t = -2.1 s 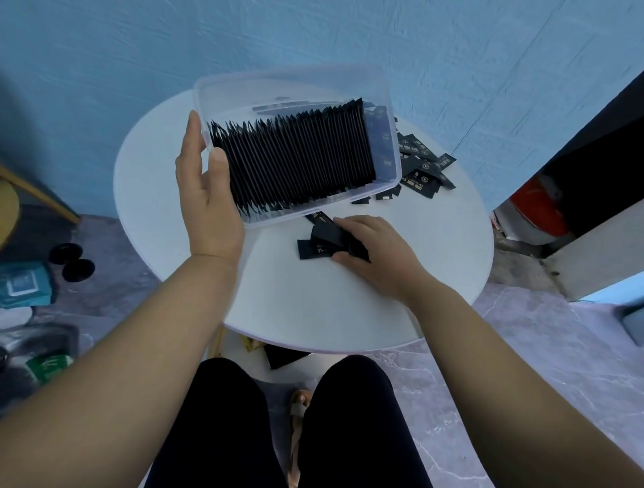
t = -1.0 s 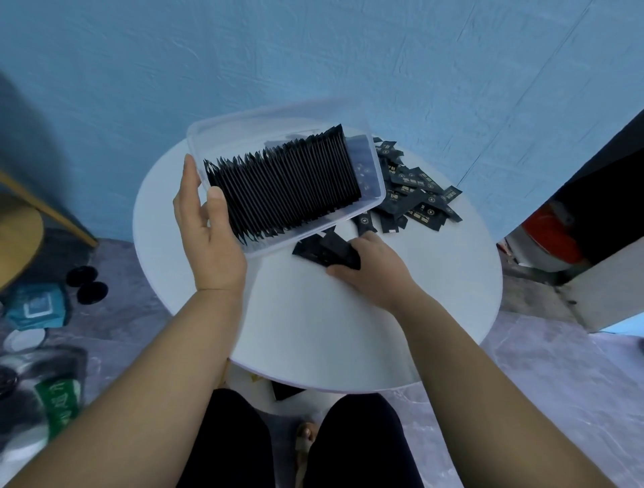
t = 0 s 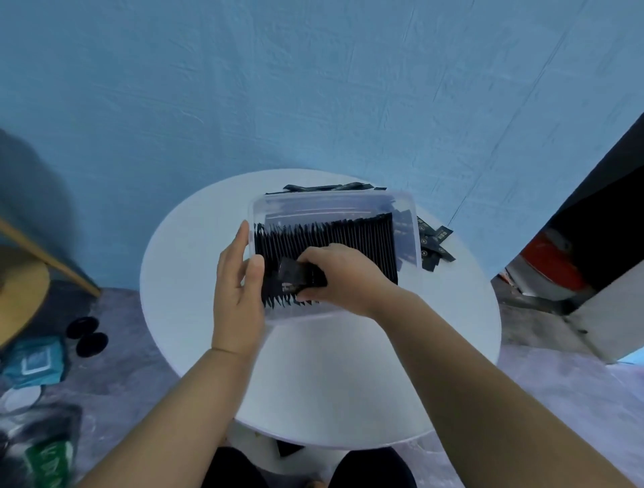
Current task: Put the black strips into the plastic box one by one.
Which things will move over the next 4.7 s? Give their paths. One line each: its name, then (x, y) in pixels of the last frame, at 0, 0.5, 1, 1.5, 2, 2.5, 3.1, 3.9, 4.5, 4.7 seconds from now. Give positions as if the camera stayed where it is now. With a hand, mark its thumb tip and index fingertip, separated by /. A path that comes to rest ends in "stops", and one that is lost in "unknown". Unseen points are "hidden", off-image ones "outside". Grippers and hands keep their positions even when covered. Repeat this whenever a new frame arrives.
clear plastic box: (335, 254) (334, 255) (335, 254) (335, 252) (337, 250) (339, 252) (348, 259) (349, 257) (353, 259) (354, 260)
bunch of black strips: (297, 277) (305, 285) (302, 296) (322, 243) (288, 244) (284, 266) (281, 269) (282, 269) hidden hidden
left hand: (258, 256)/(246, 225) (257, 256)/(242, 224) (256, 256)/(242, 224) (258, 256)/(247, 224) (259, 256)/(248, 223) (261, 257)/(251, 224) (267, 260)/(256, 227) (266, 261)/(263, 227) (289, 260)/(252, 210) (288, 260)/(252, 208)
right hand: (297, 292)/(296, 268) (329, 308)/(308, 266) (306, 303)/(294, 278) (318, 240)/(311, 232) (278, 243)/(300, 231) (275, 257)/(293, 240) (272, 275)/(289, 261) (288, 277)/(287, 240) (285, 294)/(288, 277) (285, 295)/(293, 279)

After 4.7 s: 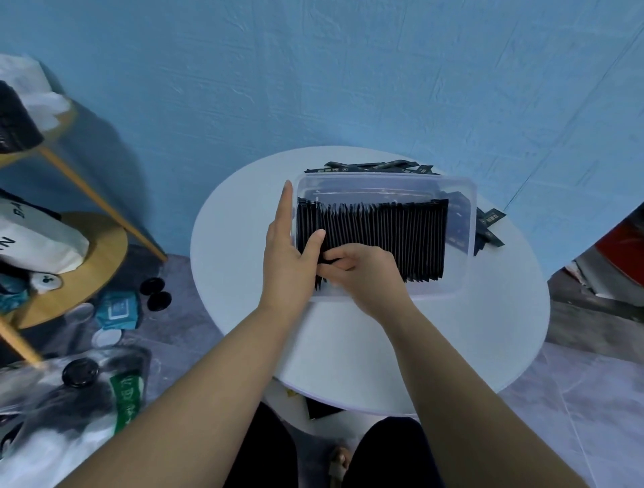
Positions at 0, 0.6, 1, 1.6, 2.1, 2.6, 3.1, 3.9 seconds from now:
clear plastic box: (384, 235) (356, 231) (343, 228) (346, 223) (338, 227) stops
bunch of black strips: hidden hidden (465, 228) (460, 235) (461, 279) (465, 293) (475, 282) (463, 285)
left hand: (319, 231)/(287, 179) (298, 224)/(265, 176) (289, 217)/(257, 168) (294, 208)/(266, 160) (286, 216)/(259, 169) (294, 218)/(260, 173) stops
right hand: (314, 265)/(324, 251) (419, 246)/(419, 226) (450, 240)/(424, 244) (437, 242)/(448, 222) (471, 273)/(485, 255) (485, 320)/(477, 296) (478, 263)/(484, 256) (453, 274)/(471, 246)

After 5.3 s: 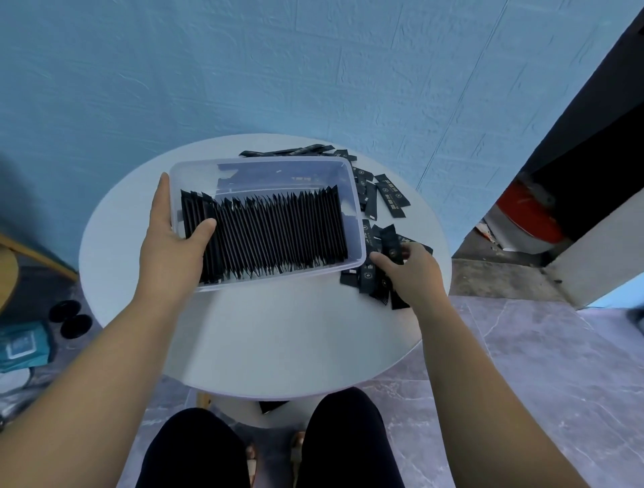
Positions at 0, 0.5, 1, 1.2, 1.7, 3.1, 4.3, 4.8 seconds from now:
clear plastic box: (267, 221) (268, 223) (268, 227) (261, 227) (274, 225) (279, 227) stops
bunch of black strips: (387, 266) (392, 266) (405, 225) (333, 185) (250, 232) (253, 240) (253, 240) (246, 247)
left hand: (209, 216)/(160, 169) (210, 217)/(161, 170) (208, 221)/(157, 172) (208, 223)/(156, 175) (211, 223)/(157, 173) (222, 230)/(163, 176) (228, 232)/(164, 177) (222, 229)/(168, 177)
right hand: (372, 252)/(394, 246) (373, 264)/(383, 263) (393, 217)/(394, 213) (313, 184)/(318, 176) (234, 231)/(253, 217) (234, 241)/(234, 235) (246, 243)/(251, 231) (235, 250)/(248, 227)

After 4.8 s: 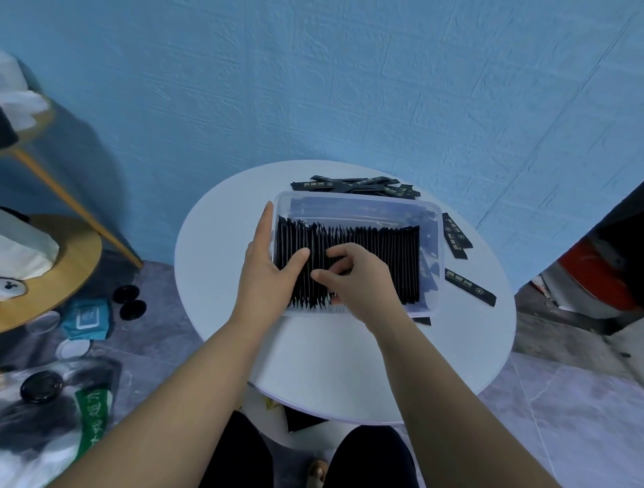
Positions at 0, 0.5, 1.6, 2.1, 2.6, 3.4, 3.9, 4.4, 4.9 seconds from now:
clear plastic box: (357, 255) (355, 257) (352, 260) (338, 260) (319, 257) (315, 256) (320, 256) (316, 258) (326, 257)
bunch of black strips: hidden hidden hidden hidden (419, 287) (435, 301) (454, 247) (374, 202) (334, 250)
black strip with gold print: (470, 287) (470, 287) (470, 287) (458, 281) hidden hidden hidden hidden hidden
left hand: (305, 248)/(269, 196) (313, 243)/(278, 187) (319, 248)/(275, 187) (306, 248)/(264, 185) (287, 245)/(240, 185) (281, 244)/(232, 182) (287, 245)/(238, 183) stops
right hand: (313, 268)/(325, 249) (310, 274)/(318, 246) (317, 288)/(322, 271) (448, 287)/(457, 273) (413, 256)/(439, 257) (415, 292)/(436, 298) (433, 239)/(440, 239) (347, 211)/(353, 202) (313, 256)/(323, 246)

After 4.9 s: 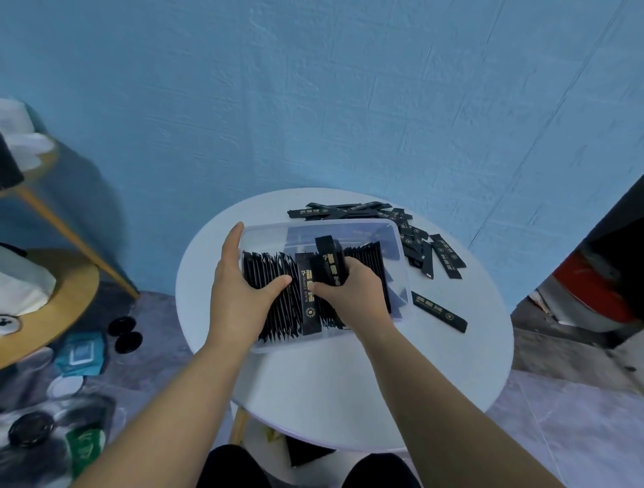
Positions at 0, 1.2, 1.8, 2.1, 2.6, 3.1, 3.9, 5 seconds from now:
bunch of black strips: (331, 276) (317, 288) (314, 289) (318, 293) (320, 289) (319, 292) (313, 297) hidden
right hand: (312, 282)/(321, 272) (299, 289)/(302, 282) (298, 288)/(309, 275) (309, 289)/(314, 273) (309, 291)/(314, 270) (312, 290)/(315, 276) (309, 296)/(315, 278) (293, 313)/(298, 292)

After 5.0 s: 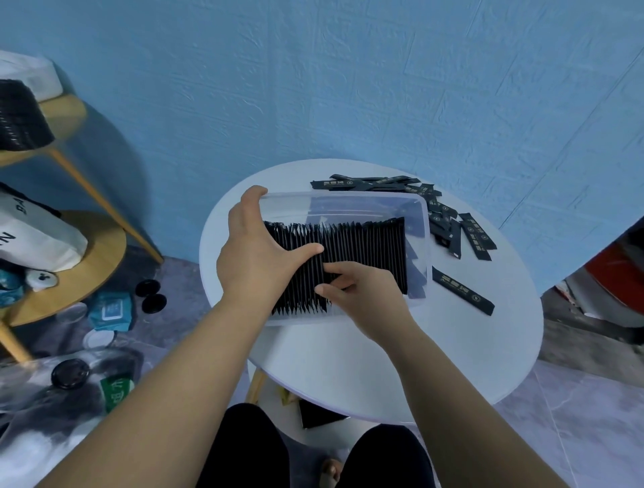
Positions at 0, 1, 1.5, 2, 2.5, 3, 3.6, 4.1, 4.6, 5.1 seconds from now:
clear plastic box: (339, 256) (336, 255) (334, 260) (307, 262) (303, 262) (331, 266) (338, 269) (337, 269) (341, 272) (344, 272)
bunch of black strips: hidden hidden hidden (408, 264) (399, 267) (441, 294) (452, 303) (463, 218) (356, 264) (346, 278)
black strip with gold print: (463, 291) (463, 291) (452, 287) (434, 270) hidden hidden hidden hidden hidden hidden
left hand: (321, 241)/(264, 185) (324, 236)/(288, 191) (319, 239)/(284, 194) (292, 241)/(253, 200) (287, 241)/(247, 201) (315, 245)/(277, 204) (320, 248)/(281, 204) (321, 246)/(282, 204) stops
right hand: (315, 283)/(321, 263) (316, 291)/(321, 270) (444, 297)/(454, 278) (444, 265)/(439, 252) (391, 275)/(390, 248) (433, 301)/(446, 283) (432, 296)/(451, 302) (438, 210)/(452, 214) (330, 253)/(342, 242) (330, 272)/(349, 259)

